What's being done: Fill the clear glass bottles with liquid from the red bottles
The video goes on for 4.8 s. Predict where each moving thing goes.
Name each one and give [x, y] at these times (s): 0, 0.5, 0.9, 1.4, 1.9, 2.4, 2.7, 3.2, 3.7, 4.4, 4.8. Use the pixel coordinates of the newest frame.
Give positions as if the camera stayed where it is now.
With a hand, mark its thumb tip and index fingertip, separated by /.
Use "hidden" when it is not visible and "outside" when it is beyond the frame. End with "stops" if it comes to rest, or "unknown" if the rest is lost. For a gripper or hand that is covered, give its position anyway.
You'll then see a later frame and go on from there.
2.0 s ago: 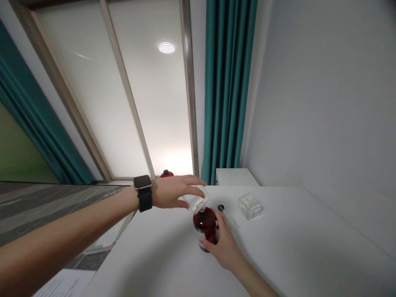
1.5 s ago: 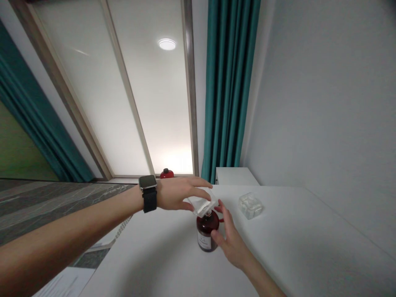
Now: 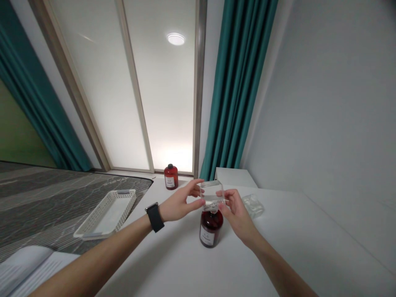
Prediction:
clear square glass bottle: [212, 195] [214, 196] [214, 196] [215, 197] [215, 197] [215, 197] [215, 196] [217, 198] [221, 197] [221, 199] [217, 198]
left hand: [204, 202]/[205, 182] [206, 204]/[207, 181] [206, 204]/[208, 181] [207, 206]/[208, 181] [206, 208]/[209, 181] [206, 209]/[209, 181] [205, 210]/[210, 181] [207, 209]/[211, 180] [212, 205]/[219, 178] [208, 210]/[217, 181] [205, 211]/[211, 181]
right hand: [219, 202]/[221, 197] [220, 205]/[222, 198] [221, 206]/[223, 199] [222, 206]/[223, 198] [224, 206]/[223, 198] [224, 207]/[223, 198] [224, 208]/[223, 198] [225, 207]/[224, 198] [228, 209]/[228, 205] [224, 213]/[226, 201] [223, 211]/[223, 198]

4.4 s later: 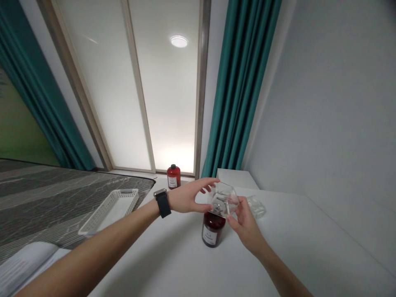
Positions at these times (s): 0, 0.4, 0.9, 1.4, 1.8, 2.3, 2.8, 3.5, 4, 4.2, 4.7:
clear square glass bottle: [224, 199] [220, 198] [222, 198] [219, 199] [217, 197] [219, 197] [220, 197] [220, 198] [218, 196] stops
left hand: [211, 210]/[221, 181] [208, 210]/[214, 181] [210, 211]/[217, 181] [208, 211]/[214, 182] [208, 211]/[212, 183] [209, 210]/[213, 181] [209, 211]/[214, 181] [209, 213]/[214, 182] [210, 206]/[212, 181] [201, 197]/[209, 178] [206, 203]/[215, 190]
right hand: [226, 213]/[229, 201] [226, 211]/[226, 199] [226, 213]/[227, 199] [226, 213]/[226, 199] [225, 211]/[225, 198] [226, 210]/[226, 198] [226, 211]/[226, 198] [226, 213]/[226, 199] [226, 205]/[227, 199] [223, 198]/[227, 199] [223, 190]/[227, 197]

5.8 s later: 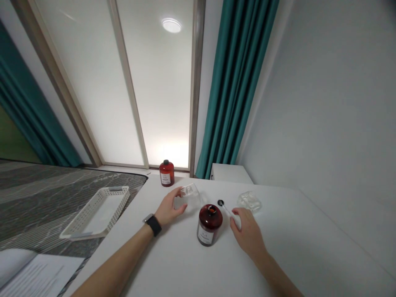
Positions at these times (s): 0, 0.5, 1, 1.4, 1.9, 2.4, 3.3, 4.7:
clear square glass bottle: [189, 196] [191, 203] [187, 204] [183, 200] [181, 203] [186, 203] [188, 207] [185, 207]
white pump top with tube: [233, 217] [231, 219] [237, 209] [236, 193] [206, 189] [199, 192] [200, 198] [202, 200]
left hand: [184, 204]/[184, 188] [186, 210]/[185, 194] [179, 212]/[180, 194] [177, 208]/[178, 186] [176, 215]/[175, 188] [188, 213]/[178, 191] [183, 217]/[179, 200] [182, 221]/[178, 200]
right hand: [231, 219]/[231, 216] [230, 221]/[230, 217] [238, 211]/[241, 212] [242, 192]/[242, 190] [212, 192]/[212, 188] [203, 198]/[198, 191] [215, 203]/[199, 186] [203, 209]/[199, 200]

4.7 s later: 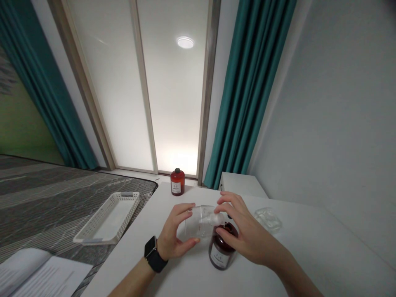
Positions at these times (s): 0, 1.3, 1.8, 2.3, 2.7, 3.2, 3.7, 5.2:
clear square glass bottle: [199, 223] [198, 223] [202, 209] [244, 205] stops
red bottle with white label: [223, 247] [223, 247] [223, 247] [224, 243] [216, 238] [213, 234] [214, 235] [217, 237]
small black bottle cap: [231, 216] [231, 216] [231, 216] [231, 216] [231, 216] [231, 216] [232, 217] [221, 220]
white pump top with tube: [220, 219] [217, 219] [225, 209] [247, 194] [241, 194] stops
left hand: [196, 240]/[193, 216] [197, 236]/[191, 216] [201, 233]/[179, 207] [227, 265]/[219, 222] [220, 256]/[216, 222] [219, 251]/[214, 218] [222, 252]/[216, 219] [226, 257]/[219, 221]
right hand: [219, 227]/[214, 216] [217, 225]/[214, 219] [227, 212]/[224, 206] [251, 195]/[243, 193] [243, 197]/[238, 190] [231, 223]/[230, 210] [230, 217]/[226, 210] [229, 225]/[224, 224]

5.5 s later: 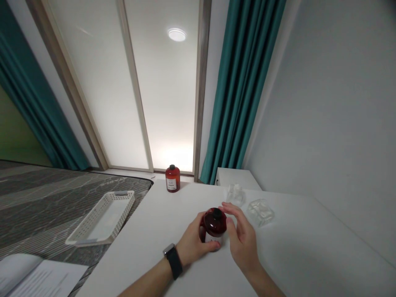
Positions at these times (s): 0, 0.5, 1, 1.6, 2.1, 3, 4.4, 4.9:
left hand: [221, 248]/[215, 213] [209, 230]/[208, 207] [222, 214]/[218, 211] [221, 212]/[214, 209] [222, 210]/[221, 207] [223, 214]/[211, 211] unknown
right hand: [228, 218]/[222, 211] [216, 236]/[225, 205] [212, 240]/[217, 209] [212, 240]/[216, 207] [211, 240]/[216, 207] [212, 239]/[216, 206] [212, 240]/[217, 208] [229, 217]/[222, 206]

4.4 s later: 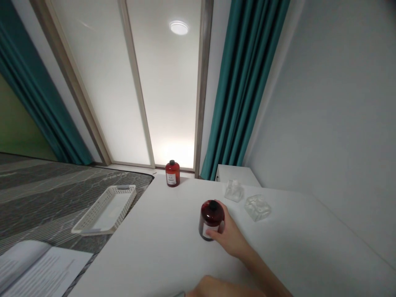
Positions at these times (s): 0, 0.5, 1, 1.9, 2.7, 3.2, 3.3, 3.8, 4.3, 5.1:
red bottle with white label: [211, 220] [211, 221] [211, 222] [210, 220] [209, 218] [207, 217] [207, 215] [176, 196] [154, 182] [159, 177]
small black bottle cap: [213, 205] [213, 205] [212, 204] [212, 203] [211, 202] [210, 201] [210, 198] [178, 183] [154, 169] [160, 167]
right hand: [209, 232]/[214, 202] [226, 210]/[219, 200] [185, 195]/[183, 196] [214, 206]/[207, 204] [213, 206]/[208, 206] [214, 227]/[214, 206] [213, 226]/[213, 209] [216, 228]/[213, 214] [203, 229]/[198, 220] [171, 183]/[179, 167]

